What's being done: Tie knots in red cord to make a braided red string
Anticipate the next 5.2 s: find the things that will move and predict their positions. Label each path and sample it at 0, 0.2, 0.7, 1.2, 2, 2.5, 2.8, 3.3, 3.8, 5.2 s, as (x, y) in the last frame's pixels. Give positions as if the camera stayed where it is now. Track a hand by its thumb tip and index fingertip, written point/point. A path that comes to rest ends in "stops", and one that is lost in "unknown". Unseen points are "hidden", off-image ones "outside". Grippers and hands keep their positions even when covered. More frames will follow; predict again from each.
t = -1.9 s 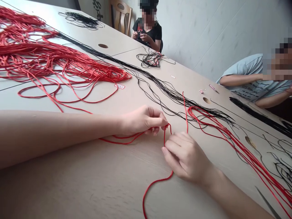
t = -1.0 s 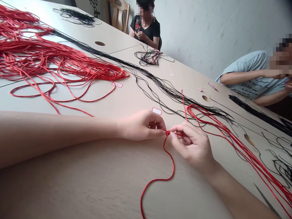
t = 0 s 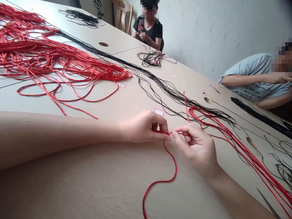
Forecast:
red cord with braided section: (167, 134) (166, 128) (167, 122) (169, 132) (168, 135) (168, 135) (168, 135) (165, 133) (167, 137) (163, 131)
left hand: (171, 139)/(165, 138) (173, 133)/(165, 133) (173, 125)/(166, 130) (172, 138)/(166, 139) (167, 137)/(165, 140) (173, 139)/(166, 139) (172, 137)/(165, 137) (168, 133)/(162, 138) (167, 138)/(162, 142) (172, 130)/(164, 141)
right hand: (176, 135)/(176, 135) (176, 132)/(181, 132) (176, 136)/(171, 138) (176, 139)/(172, 126) (175, 140)/(170, 138) (172, 140)/(171, 136) (166, 140)/(174, 149) (169, 142)/(179, 150) (172, 140)/(171, 141) (175, 138)/(169, 140)

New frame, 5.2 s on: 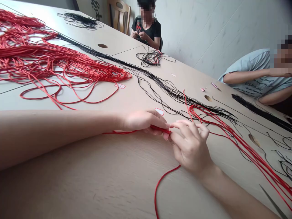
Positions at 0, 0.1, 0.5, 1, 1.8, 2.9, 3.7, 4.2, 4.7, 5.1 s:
red cord with braided section: (163, 130) (162, 130) (167, 131) (168, 134) (166, 130) (163, 120) (165, 122) (170, 132) stops
left hand: (173, 129)/(165, 140) (173, 128)/(165, 140) (173, 130)/(163, 140) (173, 134)/(164, 139) (164, 132)/(157, 135) (171, 116)/(165, 128) (169, 123)/(161, 129) (172, 138)/(162, 146) (173, 138)/(163, 147) (172, 134)/(161, 141)
right hand: (175, 136)/(170, 139) (176, 137)/(169, 139) (175, 137)/(170, 140) (172, 133)/(168, 136) (176, 131)/(173, 133) (184, 130)/(194, 145) (212, 134)/(220, 161) (182, 129)/(181, 121) (174, 133)/(181, 145) (181, 132)/(206, 143)

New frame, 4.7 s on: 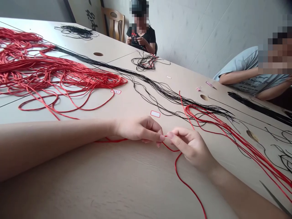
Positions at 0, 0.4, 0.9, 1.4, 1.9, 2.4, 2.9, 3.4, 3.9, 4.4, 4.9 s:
red cord with braided section: (164, 137) (164, 136) (162, 129) (162, 130) (158, 122) (160, 138) (164, 133) (168, 133) (182, 105) hidden hidden
left hand: (167, 141)/(159, 150) (167, 136)/(157, 144) (165, 123)/(159, 139) (166, 123)/(154, 137) (163, 119)/(157, 136) (165, 118)/(163, 132) (169, 129)/(151, 137) (167, 135)/(157, 138) (171, 97)/(159, 114) unknown
right hand: (169, 135)/(177, 147) (176, 134)/(201, 143) (176, 130)/(188, 132) (167, 142)/(166, 140) (174, 137)/(172, 132) (167, 140)/(163, 137) (174, 136)/(173, 141) (174, 132)/(176, 146) (209, 114)/(193, 134) unknown

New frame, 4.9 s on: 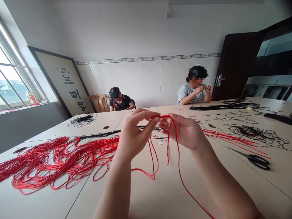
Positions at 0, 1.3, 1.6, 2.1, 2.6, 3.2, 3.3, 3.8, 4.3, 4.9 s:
red cord with braided section: (163, 116) (172, 118) (171, 117) (169, 123) (164, 124) (163, 125) (162, 124) (160, 120) stops
left hand: (159, 122)/(161, 116) (167, 121)/(168, 119) (168, 119)/(169, 118) (168, 119)/(171, 120) (166, 117)/(167, 118) (165, 116)/(166, 117) (165, 115)/(165, 116) (161, 112)/(162, 114) (163, 117)/(166, 113) (164, 118)/(166, 113)
right hand: (171, 114)/(168, 119) (175, 111)/(160, 121) (173, 113)/(157, 122) (166, 119)/(155, 129) (161, 119)/(161, 131) (162, 123)/(164, 130) (162, 123)/(163, 130) (160, 121)/(160, 126) (162, 121)/(165, 126) (164, 122)/(163, 130)

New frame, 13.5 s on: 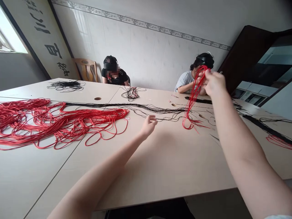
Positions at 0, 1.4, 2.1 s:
left hand: (157, 121)/(157, 118) (167, 107)/(158, 114) (170, 112)/(163, 118)

